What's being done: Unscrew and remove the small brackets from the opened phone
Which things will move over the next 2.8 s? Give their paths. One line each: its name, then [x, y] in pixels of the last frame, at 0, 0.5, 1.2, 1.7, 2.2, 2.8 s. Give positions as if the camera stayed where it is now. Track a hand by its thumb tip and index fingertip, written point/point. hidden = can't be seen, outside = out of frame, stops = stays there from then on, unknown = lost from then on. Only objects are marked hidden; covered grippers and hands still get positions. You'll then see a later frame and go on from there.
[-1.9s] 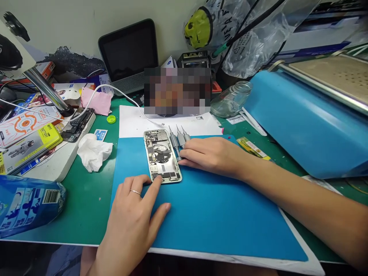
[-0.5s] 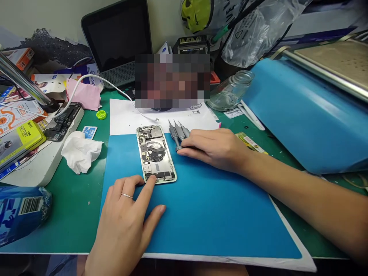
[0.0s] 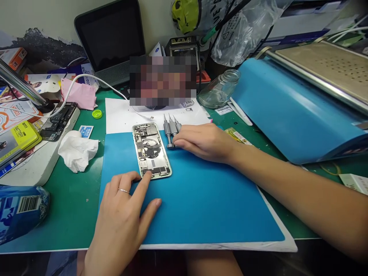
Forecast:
gray precision screwdriver: [179, 127] [179, 127] [179, 127] [177, 128] [186, 131] [205, 136]
left hand: [155, 197]/[151, 173] [155, 195]/[151, 172] [155, 196]/[154, 175] [150, 194]/[154, 176] [152, 196]/[154, 176] [175, 216]/[174, 186]
right hand: [175, 143]/[175, 145] [186, 149]/[177, 144] [188, 140]/[178, 141] [179, 149]/[174, 147] unknown

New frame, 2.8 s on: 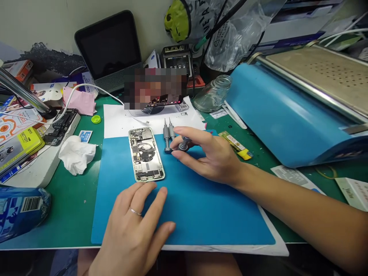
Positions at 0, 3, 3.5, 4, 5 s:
left hand: [166, 217]/[166, 189] outside outside outside outside
right hand: [174, 154]/[172, 128] [172, 147]/[163, 126] [171, 146]/[163, 123] [167, 149]/[163, 127] [172, 148]/[165, 120]

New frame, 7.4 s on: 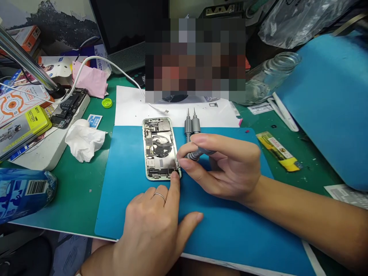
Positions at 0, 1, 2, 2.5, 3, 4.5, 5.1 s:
gray precision screwdriver: [197, 154] [193, 156] [198, 149] [198, 154] [191, 161] stops
left hand: [202, 211]/[178, 174] [201, 209]/[178, 179] [201, 209]/[178, 176] [203, 210]/[179, 176] [201, 208]/[179, 181] [202, 211]/[179, 176] [202, 209]/[179, 182]
right hand: [178, 164]/[195, 142] [178, 163]/[188, 144] [179, 158]/[182, 137] [181, 157]/[189, 129] [182, 164]/[178, 151] [186, 160]/[182, 147] [186, 160]/[183, 158]

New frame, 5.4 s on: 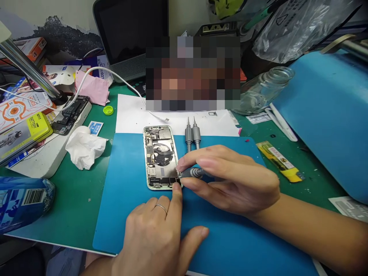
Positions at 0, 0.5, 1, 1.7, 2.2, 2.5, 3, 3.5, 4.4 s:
gray precision screwdriver: [195, 172] [196, 171] [197, 166] [197, 169] [198, 165] [200, 165] [200, 166] [199, 166] [208, 158]
left hand: [207, 222]/[181, 192] [209, 223]/[181, 190] [208, 226]/[180, 185] [212, 226]/[181, 186] [209, 224]/[181, 186] [207, 221]/[181, 185] [204, 218]/[180, 180] [207, 218]/[179, 182] [202, 216]/[179, 181]
right hand: [185, 174]/[186, 173] [181, 172]/[182, 172] [183, 170]/[191, 151] [185, 173]/[199, 151] [188, 169]/[193, 149] [185, 170]/[195, 152] [189, 170]/[198, 149] [188, 172]/[199, 150] [184, 164]/[199, 138]

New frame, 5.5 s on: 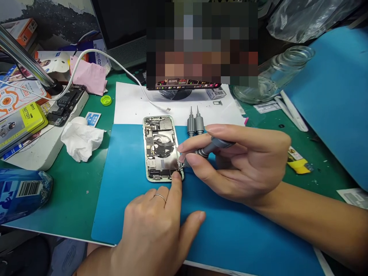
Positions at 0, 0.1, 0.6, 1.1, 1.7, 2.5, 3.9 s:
gray precision screwdriver: [210, 148] [210, 146] [203, 157] [203, 155] [208, 148] [202, 169] [201, 159]
right hand: [186, 153]/[200, 118] [186, 154]/[200, 115] [188, 162]/[207, 136] [192, 160]/[206, 126] [185, 152]/[192, 118] [184, 171]/[177, 168] [192, 166]/[206, 137]

